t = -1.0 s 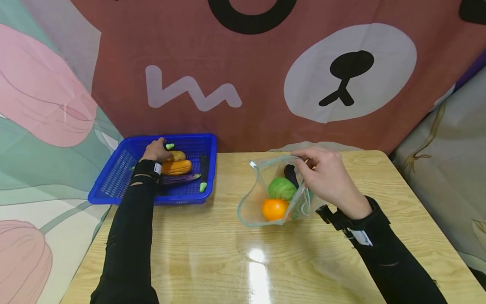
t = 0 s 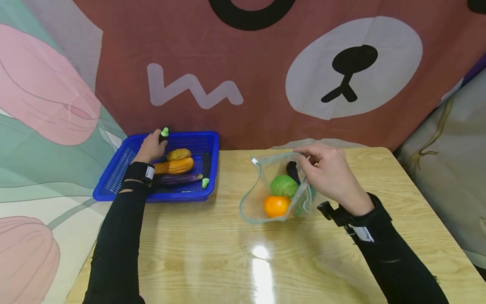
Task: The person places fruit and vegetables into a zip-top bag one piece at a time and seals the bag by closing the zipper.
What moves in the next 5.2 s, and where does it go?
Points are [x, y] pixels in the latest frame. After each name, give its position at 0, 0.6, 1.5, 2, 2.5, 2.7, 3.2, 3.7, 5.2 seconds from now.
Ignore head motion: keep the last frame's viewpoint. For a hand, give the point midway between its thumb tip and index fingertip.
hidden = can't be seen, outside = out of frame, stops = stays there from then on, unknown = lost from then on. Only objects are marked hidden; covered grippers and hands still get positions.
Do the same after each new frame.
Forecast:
short dark eggplant with green stem: [163, 138] [206, 132] [270, 176] [290, 176] hidden hidden hidden hidden hidden
left hand: [166, 137] [206, 129] [268, 183] [288, 191] [294, 185] [289, 183] [220, 138] [195, 143] [184, 151]

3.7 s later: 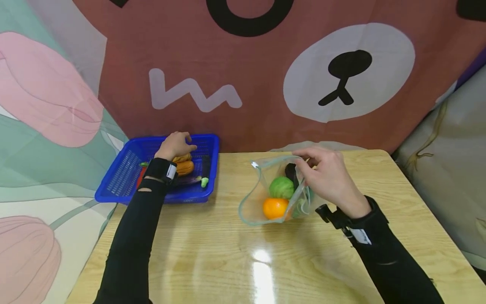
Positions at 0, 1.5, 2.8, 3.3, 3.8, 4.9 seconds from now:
yellow-brown potato: [182, 158] [184, 156] [200, 136] [225, 142] [269, 185] [285, 189]
left hand: [195, 145] [184, 153] [204, 136] [228, 143] [272, 186] [290, 183]

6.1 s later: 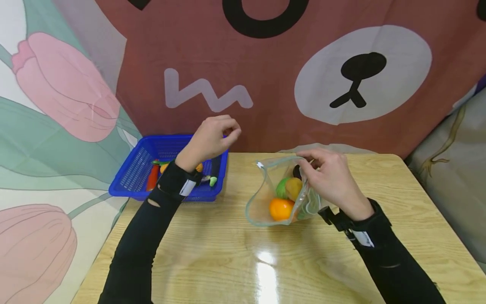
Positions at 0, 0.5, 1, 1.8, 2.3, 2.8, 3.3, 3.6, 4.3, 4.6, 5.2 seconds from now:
short dark eggplant with green stem: [216, 169] [216, 169] [216, 169] [217, 170] [218, 164] [214, 147] [227, 144] [244, 143] [287, 176] [295, 177] [300, 171]
left hand: [242, 134] [220, 148] [217, 164] [220, 167] [219, 167] [213, 150] [225, 148] [240, 149] [284, 187] [290, 193] [301, 185]

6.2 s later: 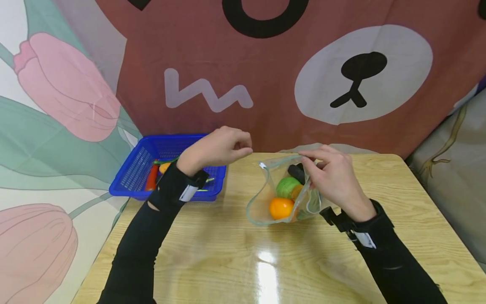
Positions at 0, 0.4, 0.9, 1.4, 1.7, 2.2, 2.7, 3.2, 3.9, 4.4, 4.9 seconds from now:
yellow corn cob: [166, 168] [166, 168] [166, 168] [166, 168] [190, 165] [190, 166] [194, 146] [220, 137] [236, 143] [256, 171] [281, 186]
left hand: [253, 154] [221, 145] [208, 149] [200, 162] [196, 167] [193, 168] [201, 151] [221, 139] [239, 150] [267, 180] [292, 194]

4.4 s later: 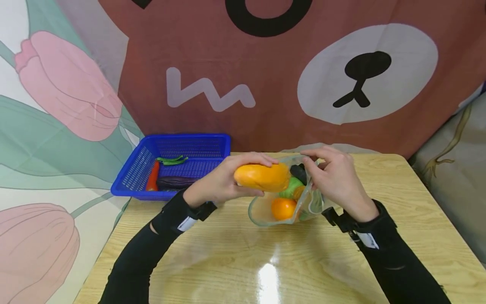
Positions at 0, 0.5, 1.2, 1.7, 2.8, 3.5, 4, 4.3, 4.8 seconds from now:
yellow corn cob: [262, 177] [285, 188] [295, 171] [291, 172] stops
left hand: [270, 181] [295, 195] [298, 178] [295, 188] [215, 140] [196, 152] [187, 159] [185, 161] [183, 167]

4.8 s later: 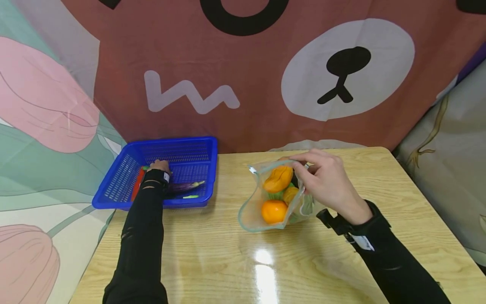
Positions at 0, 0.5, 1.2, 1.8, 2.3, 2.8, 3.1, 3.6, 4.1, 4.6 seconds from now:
green pea pods: hidden hidden hidden [191, 148] [218, 155] [270, 182] [283, 179] [292, 178] [289, 182] [289, 182]
left hand: [170, 172] [168, 171] [168, 155] [190, 143] [212, 155] [261, 198] [280, 200] [290, 194] [289, 200] [243, 153]

